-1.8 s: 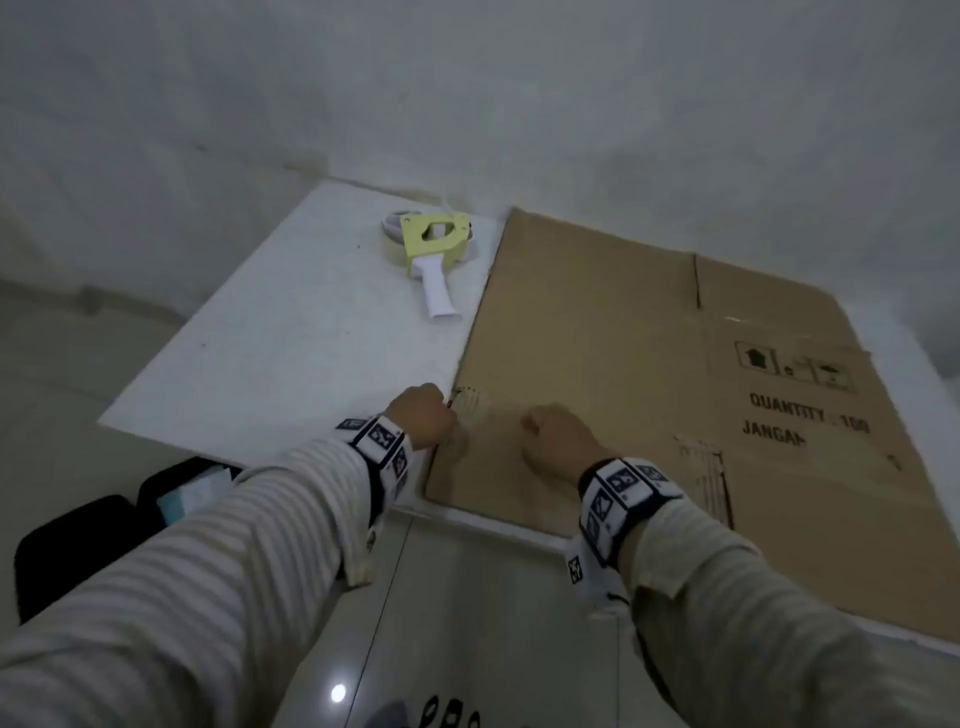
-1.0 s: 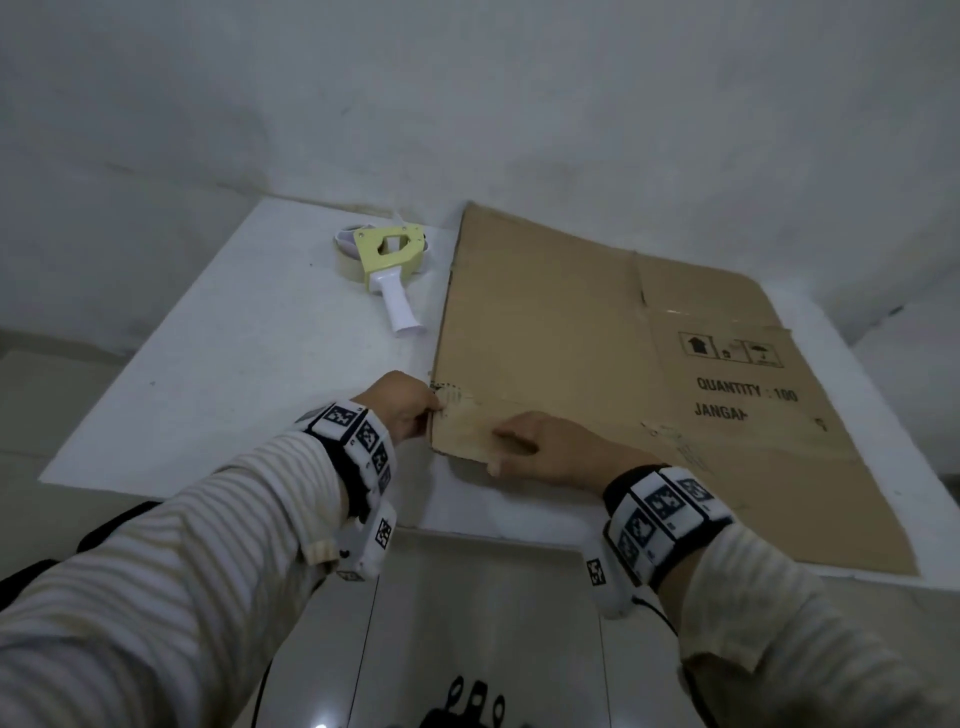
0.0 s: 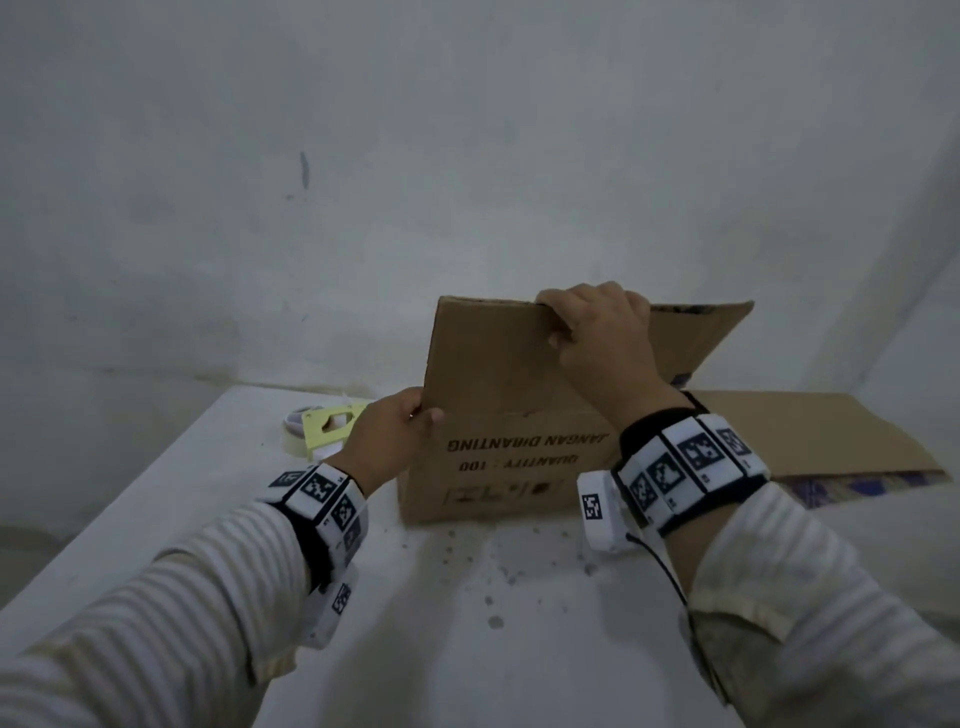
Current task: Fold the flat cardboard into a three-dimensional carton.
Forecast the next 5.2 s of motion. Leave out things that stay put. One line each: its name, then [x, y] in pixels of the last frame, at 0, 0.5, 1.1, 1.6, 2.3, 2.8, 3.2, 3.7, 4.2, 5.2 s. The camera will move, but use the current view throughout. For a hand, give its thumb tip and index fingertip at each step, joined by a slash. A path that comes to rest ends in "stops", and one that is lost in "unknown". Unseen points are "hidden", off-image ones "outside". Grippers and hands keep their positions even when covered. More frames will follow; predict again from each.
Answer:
brown cardboard carton: [630, 420] [609, 416] [582, 408] [570, 404] [558, 409] [550, 423] [550, 441] [567, 440] [583, 430] [591, 440]
left hand: [438, 404]/[441, 404] [426, 386]/[431, 385] [415, 325]/[424, 351] [405, 317]/[417, 349] [398, 340]/[401, 365] [451, 388]/[452, 363] [449, 386]/[448, 359] [475, 379]/[475, 359] [633, 376]/[598, 350] [652, 392]/[651, 398]
right hand: [559, 331]/[540, 298] [549, 326]/[523, 297] [536, 327]/[522, 303] [537, 338]/[520, 319] [487, 431]/[486, 395] [473, 432]/[472, 368] [556, 361]/[562, 337] [596, 406]/[608, 375] [660, 393]/[676, 357] [712, 369]/[700, 366]

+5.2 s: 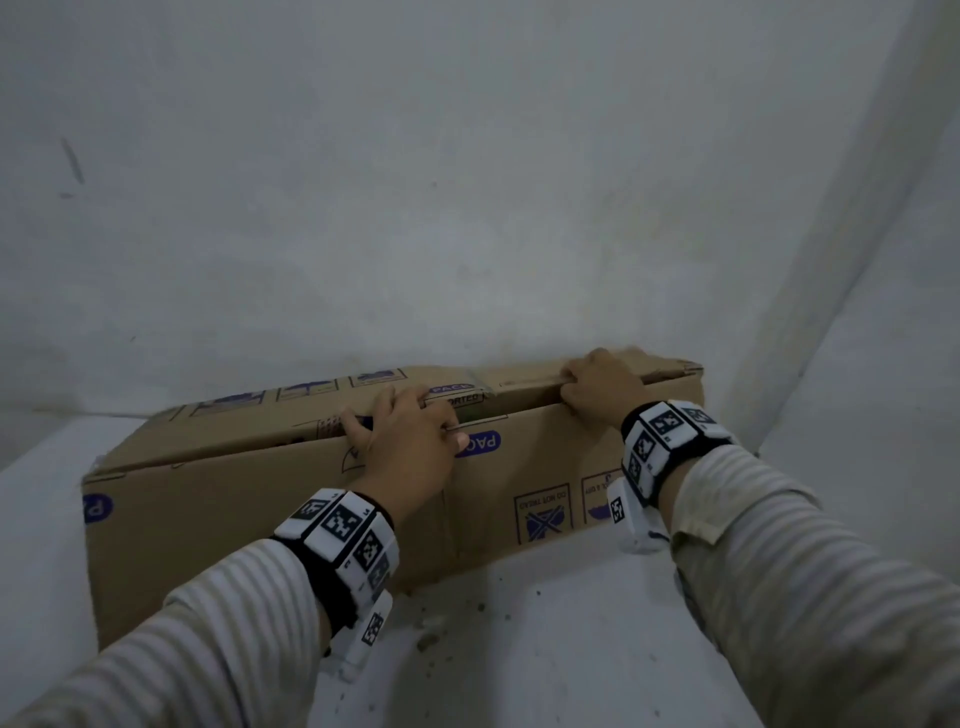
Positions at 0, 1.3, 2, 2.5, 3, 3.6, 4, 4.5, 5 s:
brown cardboard carton: [405, 488] [291, 543] [324, 614] [356, 628] [353, 647] [350, 654] [303, 651] [275, 671] [311, 668]
left hand: [463, 427]/[459, 435] [267, 540]/[268, 547] [180, 556]/[184, 551] [131, 598]/[116, 606] [100, 622]/[120, 563] [81, 648]/[93, 578] [43, 640]/[80, 636] [47, 558]/[90, 481] [122, 602]/[176, 574]
right hand: [569, 386]/[565, 380] [633, 554]/[637, 594] [619, 594]/[652, 642] [644, 572]/[651, 609] [626, 562]/[631, 584] [204, 654]/[270, 624] [98, 647]/[149, 627] [113, 637]/[162, 626] [242, 661]/[304, 616]

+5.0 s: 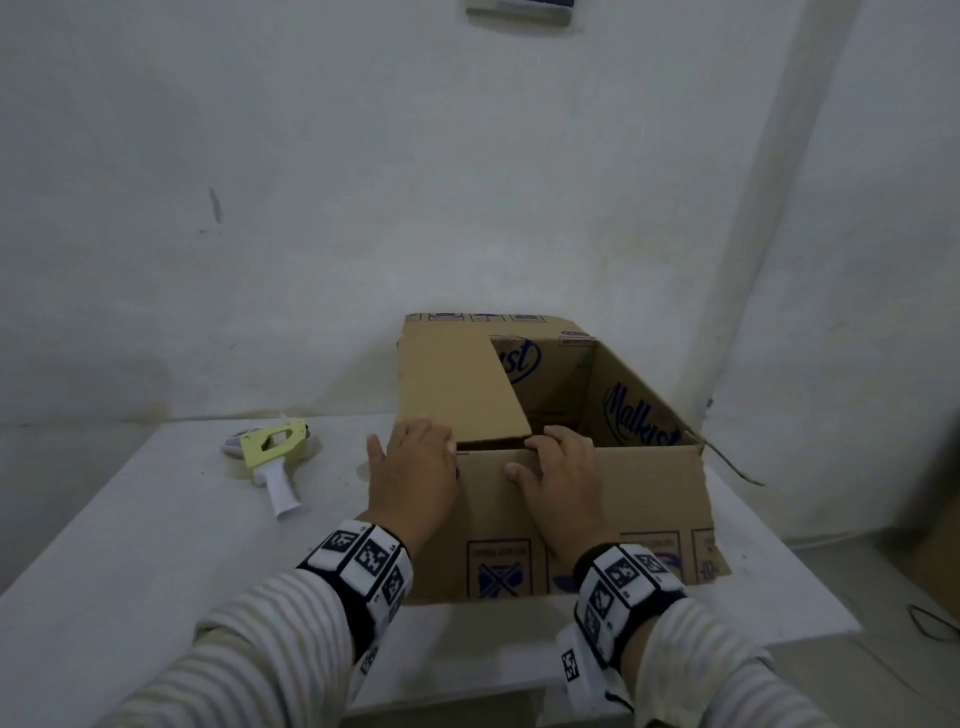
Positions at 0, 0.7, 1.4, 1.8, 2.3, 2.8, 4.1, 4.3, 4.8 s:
brown cardboard carton: [547, 458] [515, 454] [518, 452] [530, 455] [547, 458] [544, 463] [518, 455] [518, 465] [521, 467]
left hand: [446, 435]/[450, 432] [565, 451]/[521, 423] [542, 471]/[527, 422] [428, 489]/[455, 432] [405, 518]/[429, 440] [414, 432]/[405, 450] [403, 371]/[407, 371] [396, 350]/[394, 348] [419, 337]/[423, 339]
right hand: [508, 463]/[525, 447] [671, 463]/[707, 436] [621, 497]/[619, 455] [525, 572]/[515, 480] [521, 593]/[490, 516] [583, 402]/[563, 346] [469, 354]/[482, 352] [450, 350]/[463, 350] [479, 381]/[474, 380]

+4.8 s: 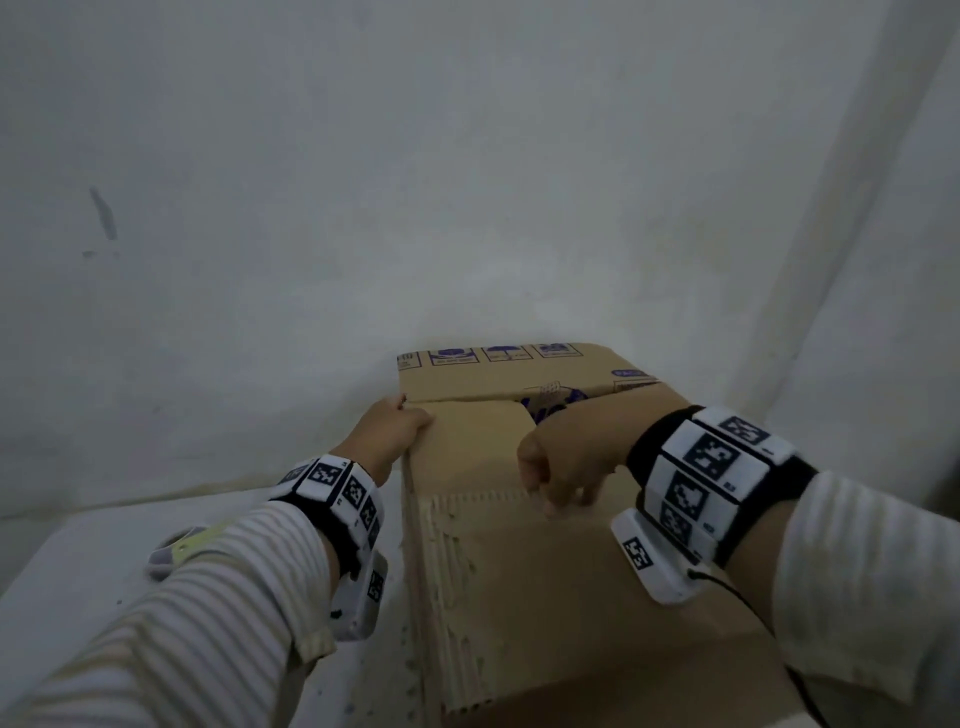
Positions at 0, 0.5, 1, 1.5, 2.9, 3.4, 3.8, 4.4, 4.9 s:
brown cardboard carton: [562, 548] [571, 539] [579, 572] [570, 556] stops
yellow and white tape dispenser: [187, 551] [187, 551] [187, 551] [187, 551] [187, 551] [182, 514] [188, 394] [352, 356] [369, 376]
left hand: [431, 406]/[434, 405] [436, 402]/[390, 361] [426, 424]/[444, 395] [478, 523]/[457, 479] [131, 645]/[128, 630] [148, 590]/[155, 604] [155, 464]/[237, 485] [284, 427]/[339, 423] [358, 473]/[381, 463]
right hand: [547, 501]/[533, 489] [535, 506]/[513, 462] [531, 398]/[525, 379] [594, 579]/[581, 529] [204, 643]/[244, 606] [212, 546]/[209, 557] [219, 433]/[240, 437] [445, 418]/[453, 414] [481, 445]/[489, 434]

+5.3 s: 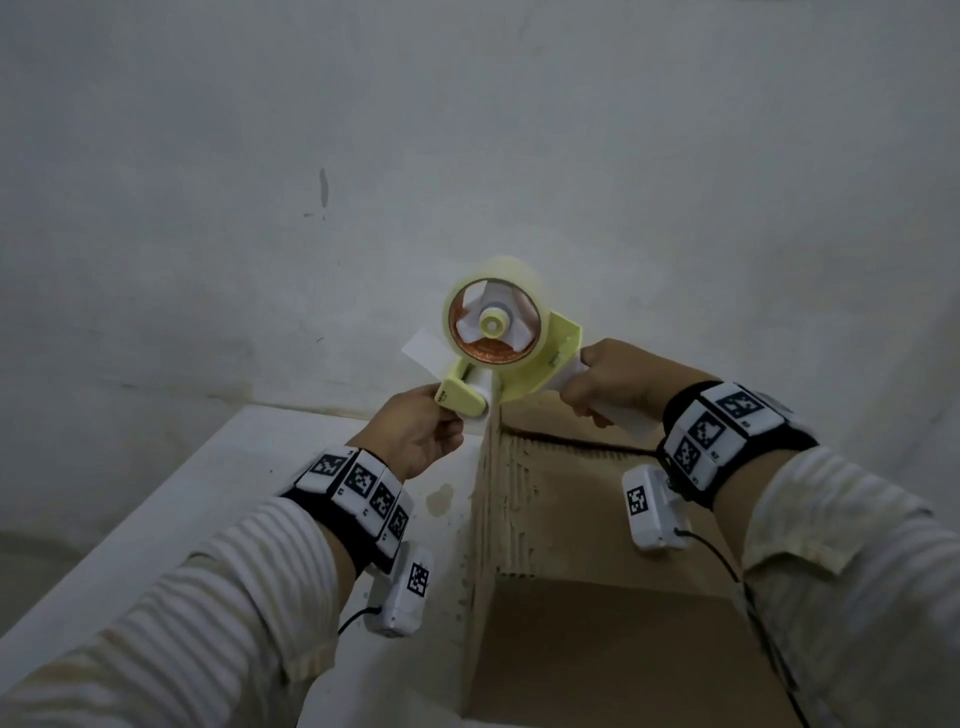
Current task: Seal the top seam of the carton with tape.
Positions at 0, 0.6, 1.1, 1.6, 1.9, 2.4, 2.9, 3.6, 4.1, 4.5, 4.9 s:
brown cardboard carton: [622, 570] [622, 570] [622, 570] [622, 570] [622, 570] [632, 572] [613, 558] [595, 564] stops
yellow and white tape dispenser: [506, 342] [570, 365] [560, 377] [561, 385] [561, 386] [557, 387] [542, 379] [551, 387] [609, 395] [600, 398] [595, 398]
left hand: [449, 417]/[466, 398] [464, 416]/[450, 396] [477, 442]/[458, 425] [489, 439]/[461, 431] [478, 462]/[471, 459] [496, 430]/[507, 445] [511, 439]/[516, 439] [522, 459]/[508, 451] [506, 454]/[504, 439] [564, 483]/[542, 459] [578, 482]/[541, 466]
right hand: [577, 404]/[583, 399] [648, 408]/[648, 399] [647, 421]/[647, 409] [648, 431]/[645, 420] [647, 432]/[645, 423] [647, 436]/[645, 428] [633, 426]/[636, 414] [649, 440]/[638, 413] [719, 448]/[698, 418] [708, 449]/[690, 414] [708, 452]/[687, 412]

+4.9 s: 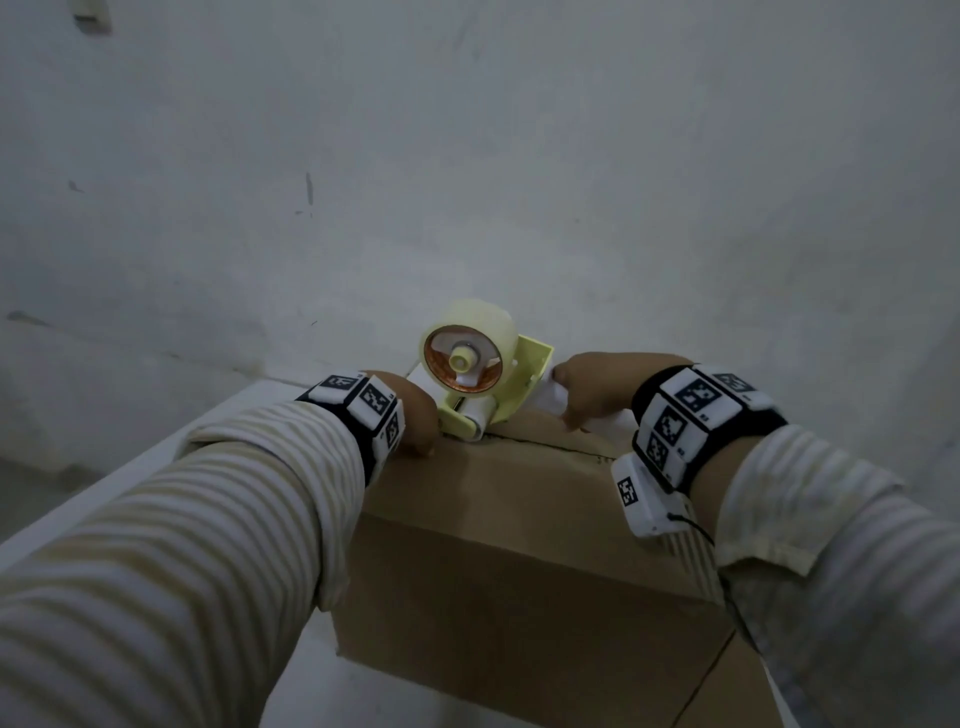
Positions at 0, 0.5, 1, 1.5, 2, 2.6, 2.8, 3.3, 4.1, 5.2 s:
brown cardboard carton: [525, 555] [547, 548] [568, 542] [599, 560] [592, 564] [613, 567] [593, 562] [609, 569] [600, 564] [595, 569]
yellow and white tape dispenser: [478, 372] [489, 372] [576, 391] [590, 398] [650, 413] [654, 413] [663, 421] [714, 420] [746, 429] [806, 489]
right hand: [557, 425]/[558, 389] [567, 431]/[563, 400] [662, 450]/[654, 432] [655, 448]/[665, 438] [731, 468]/[748, 456] [737, 472]/[750, 464] [753, 481]/[759, 469] [806, 490]/[807, 478] [827, 511]/[843, 499] [869, 586]/[905, 580]

